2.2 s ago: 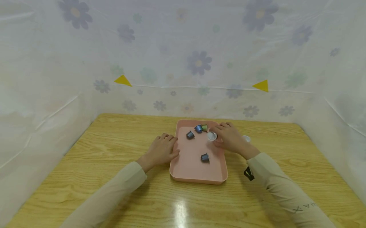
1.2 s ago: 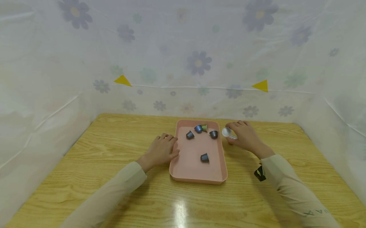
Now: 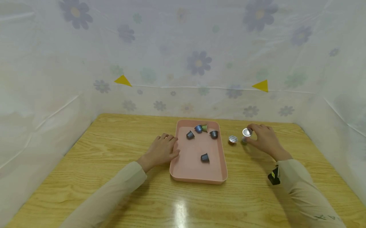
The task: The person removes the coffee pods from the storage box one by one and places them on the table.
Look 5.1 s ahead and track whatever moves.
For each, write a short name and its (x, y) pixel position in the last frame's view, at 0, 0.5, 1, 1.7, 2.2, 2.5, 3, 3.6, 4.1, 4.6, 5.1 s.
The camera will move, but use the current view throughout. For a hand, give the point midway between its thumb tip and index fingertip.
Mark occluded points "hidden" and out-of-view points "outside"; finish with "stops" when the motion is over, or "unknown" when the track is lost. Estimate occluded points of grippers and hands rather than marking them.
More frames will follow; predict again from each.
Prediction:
dark coffee pod with silver lid: (247, 132) (254, 134) (256, 137) (258, 141) stops
right hand: (247, 135) (255, 136) (258, 139) (259, 142) (260, 143) (260, 143) (260, 140) (257, 139) (256, 138) (251, 138) (243, 141)

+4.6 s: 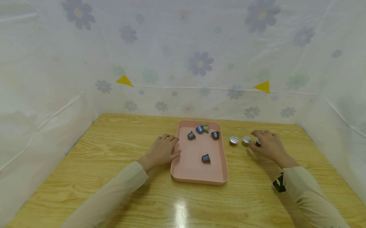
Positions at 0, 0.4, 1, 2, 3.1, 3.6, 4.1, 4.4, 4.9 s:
right hand: (252, 139) (244, 142) (235, 143) (218, 150) (209, 160) stops

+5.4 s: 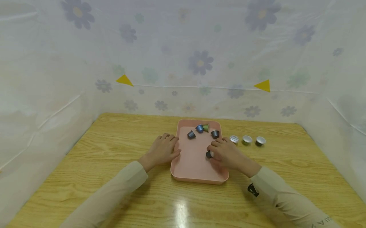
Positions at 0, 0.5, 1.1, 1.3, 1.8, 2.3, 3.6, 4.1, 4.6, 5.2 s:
dark gray coffee pod: (210, 155) (215, 149) (221, 144) (225, 142) (232, 143) (235, 146) (235, 150) stops
right hand: (211, 156) (216, 150) (222, 144) (225, 143) (232, 143) (234, 146) (234, 150) (234, 150) (233, 145) (226, 140)

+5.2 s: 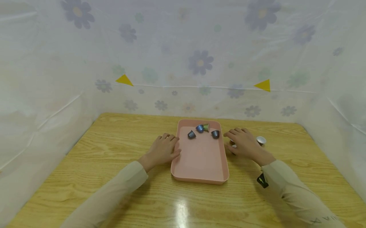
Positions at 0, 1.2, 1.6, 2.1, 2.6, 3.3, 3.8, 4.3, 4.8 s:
right hand: (226, 140) (216, 134) (216, 135) (215, 134) (212, 135) stops

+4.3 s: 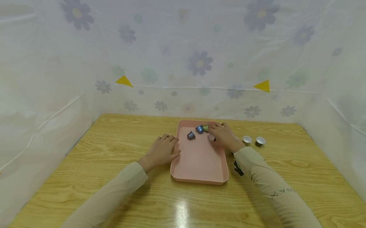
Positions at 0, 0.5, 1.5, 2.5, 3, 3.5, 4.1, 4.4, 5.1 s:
black coffee pod: (211, 137) (211, 136) (213, 134) (227, 137) (238, 139) (246, 143) (247, 147) stops
right hand: (211, 136) (211, 136) (213, 136) (227, 137) (237, 140) (245, 144) (247, 148) stops

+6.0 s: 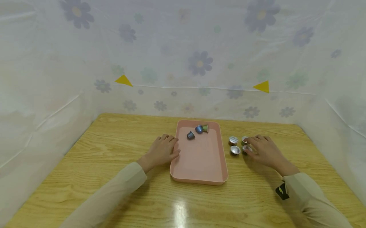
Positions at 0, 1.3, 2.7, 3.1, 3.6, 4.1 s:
right hand: (246, 146) (227, 139) (203, 133) (199, 133) (196, 133) (195, 135)

